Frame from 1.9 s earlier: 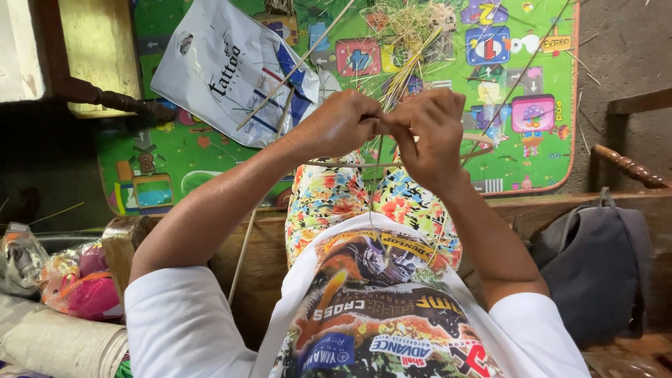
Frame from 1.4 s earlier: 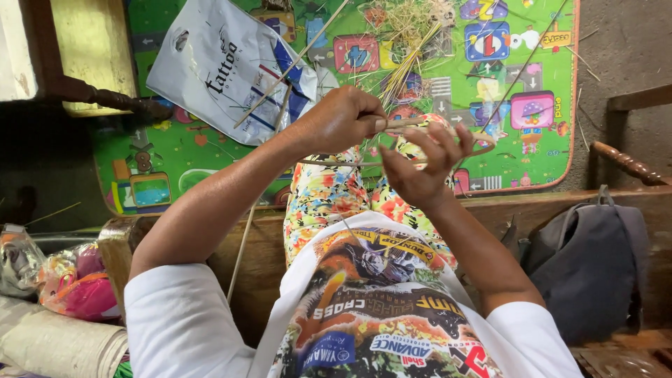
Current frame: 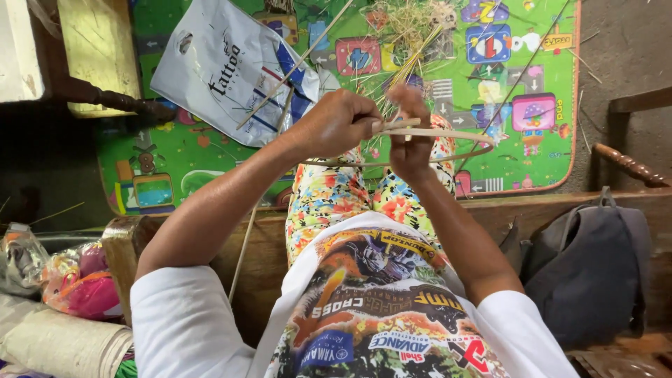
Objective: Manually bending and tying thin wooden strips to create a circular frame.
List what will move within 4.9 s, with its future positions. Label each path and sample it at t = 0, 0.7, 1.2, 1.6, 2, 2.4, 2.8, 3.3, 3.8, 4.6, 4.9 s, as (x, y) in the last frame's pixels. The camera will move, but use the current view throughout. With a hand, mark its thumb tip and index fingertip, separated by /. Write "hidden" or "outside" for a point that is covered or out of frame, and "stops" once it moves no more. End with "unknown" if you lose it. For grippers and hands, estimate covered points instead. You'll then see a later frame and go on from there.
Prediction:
thin flexible binding strip: (404, 126) (395, 136) (391, 134) (391, 136) (399, 147) (397, 125) (396, 142) (412, 157) (402, 157) (408, 137) (402, 148)
left hand: (378, 123)/(382, 129) (373, 130)/(380, 140) (377, 130)/(381, 136) (380, 137)/(379, 142) (379, 125)/(376, 135) (380, 151)/(379, 146) (379, 149)/(389, 145) (368, 135)/(383, 130) (363, 144)/(380, 145) (387, 143)/(389, 145) (382, 137)/(389, 140)
right hand: (395, 121)/(407, 90) (399, 140)/(406, 129) (398, 137)/(404, 134) (401, 134)/(401, 134) (395, 168)/(404, 173) (409, 109)/(426, 110) (398, 143)/(399, 149) (442, 167)/(448, 174) (423, 161)/(438, 160) (428, 129)/(429, 125) (388, 179)/(404, 149)

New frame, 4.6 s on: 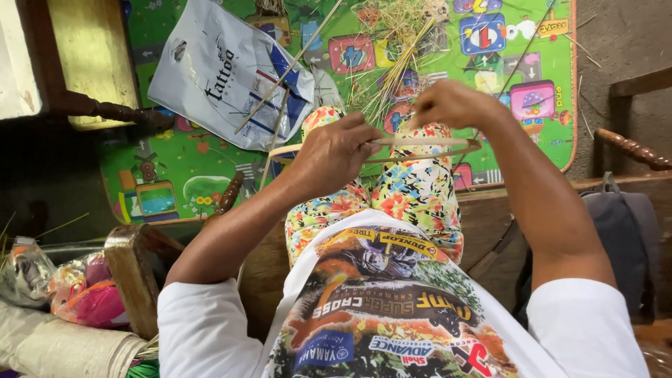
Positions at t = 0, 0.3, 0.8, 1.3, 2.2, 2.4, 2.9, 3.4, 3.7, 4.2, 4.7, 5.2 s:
thin flexible binding strip: (399, 131) (392, 143) (399, 147) (397, 141) (423, 120) (466, 143) (442, 113) (408, 115) (397, 80) (380, 132) (381, 123) (388, 118)
left hand: (376, 138)/(379, 140) (372, 132)/(379, 135) (374, 145)/(389, 145) (386, 148)/(393, 144) (382, 148)/(379, 153) (384, 154)/(389, 141) (382, 140)/(388, 135) (384, 146)/(389, 145) (385, 152)/(390, 141) (381, 140)/(380, 147) (366, 126)/(378, 129) (370, 121)/(384, 131)
right hand: (421, 122)/(421, 119) (380, 175)/(396, 143) (410, 151)/(428, 151) (398, 142)/(408, 143) (392, 111)/(403, 104) (384, 117)/(388, 115) (436, 109)/(447, 102) (381, 113)/(391, 111) (373, 118)/(373, 121) (389, 131)/(390, 133) (396, 122)/(396, 119) (398, 120)/(398, 117)

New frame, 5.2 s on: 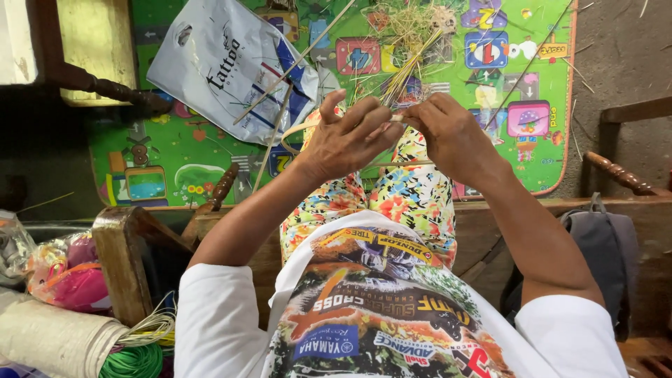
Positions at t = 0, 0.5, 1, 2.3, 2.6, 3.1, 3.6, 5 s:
thin flexible binding strip: (398, 118) (399, 114) (353, 97) (388, 139) (392, 116) (346, 156) (359, 104) (373, 117)
left hand: (380, 119)/(394, 129) (376, 88)/(366, 91) (345, 71)/(319, 87) (363, 116)/(365, 104) (394, 134)/(392, 133) (373, 117)/(368, 119) (332, 97)/(319, 72) (365, 128)/(374, 129)
right hand: (408, 120)/(408, 117) (408, 128)/(406, 117) (404, 123)/(406, 117) (402, 119)/(411, 118) (401, 122)/(408, 123) (389, 105)/(391, 115) (390, 122)/(393, 91) (378, 118)/(388, 114)

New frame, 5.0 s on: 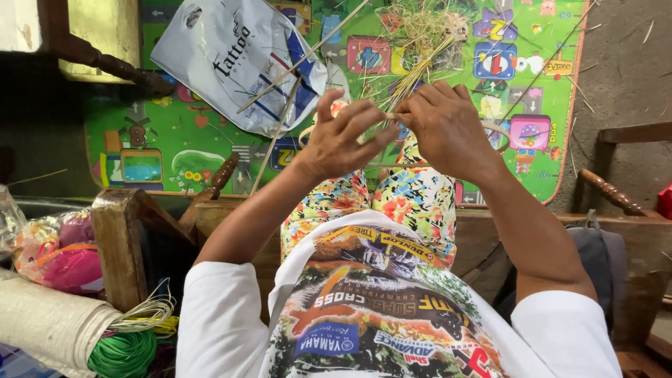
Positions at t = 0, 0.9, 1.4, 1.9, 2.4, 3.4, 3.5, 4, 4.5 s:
thin wooden hoop: (404, 140) (405, 144) (405, 146) (409, 147) (411, 148) (407, 155) stops
thin flexible binding strip: (393, 116) (384, 126) (400, 127) (438, 126) (396, 127) (467, 126) (469, 134) (429, 157) (432, 156)
left hand: (383, 126)/(393, 127) (367, 123)/(383, 108) (388, 131)/(398, 137) (395, 130)/(399, 127) (402, 139)/(401, 129) (386, 149)/(398, 150) (386, 149)/(398, 148) (386, 149)/(394, 141) (386, 147)/(391, 140)
right hand: (398, 117)/(406, 113) (395, 129)/(396, 127) (411, 115)/(397, 112) (445, 110)/(437, 105) (394, 118)/(406, 119) (490, 97)/(496, 102) (469, 115)/(479, 116) (414, 134)/(428, 131) (413, 129)/(428, 131)

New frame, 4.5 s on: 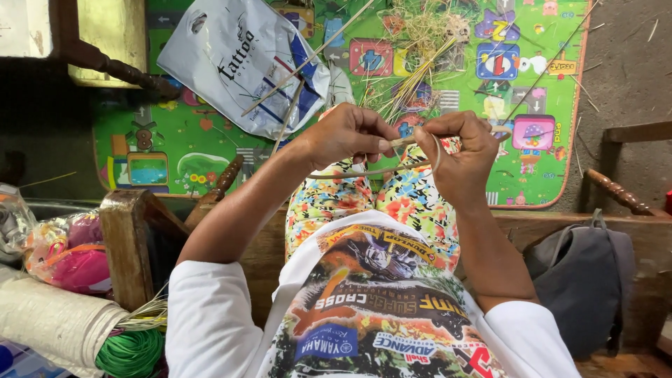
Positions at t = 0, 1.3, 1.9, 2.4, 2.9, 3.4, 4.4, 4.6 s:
left hand: (389, 148)/(395, 140) (393, 148)/(396, 135) (390, 147)/(393, 126) (389, 147)/(391, 121) (386, 147)/(389, 121) (387, 145)/(389, 124) (381, 135)/(384, 122) (380, 132)/(381, 121)
right hand: (416, 129)/(432, 131) (411, 132)/(424, 137) (407, 134)/(423, 141) (410, 132)/(423, 138) (407, 133)/(421, 134) (407, 132)/(422, 135) (404, 140)/(420, 131) (396, 152)/(402, 147)

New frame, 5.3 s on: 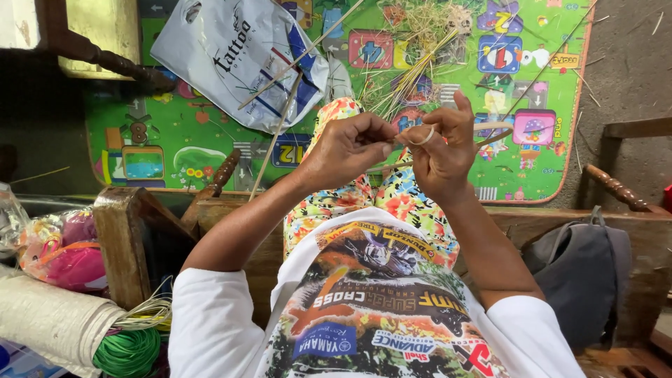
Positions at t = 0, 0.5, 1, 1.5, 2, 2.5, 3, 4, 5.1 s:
thin wooden hoop: (410, 150) (406, 153) (406, 154) (406, 153) (404, 152) (419, 132) (410, 113) (385, 104) (427, 101)
thin flexible binding strip: (424, 140) (404, 139) (382, 145) (398, 130) hidden hidden hidden hidden hidden
left hand: (391, 146)/(395, 135) (393, 132)/(387, 128) (367, 149)/(364, 146) (370, 148)/(361, 150) (276, 157)/(266, 160) (281, 135)/(267, 116) (395, 75)/(384, 52) (367, 109)/(365, 117) (328, 46)/(339, 43)
right hand: (403, 132)/(405, 130) (386, 155)/(438, 143) (390, 150)/(442, 143) (393, 142)/(439, 125) (392, 135)/(411, 109) (413, 102)/(413, 110) (418, 83)/(423, 95) (401, 124)/(399, 127) (561, 55)/(524, 54)

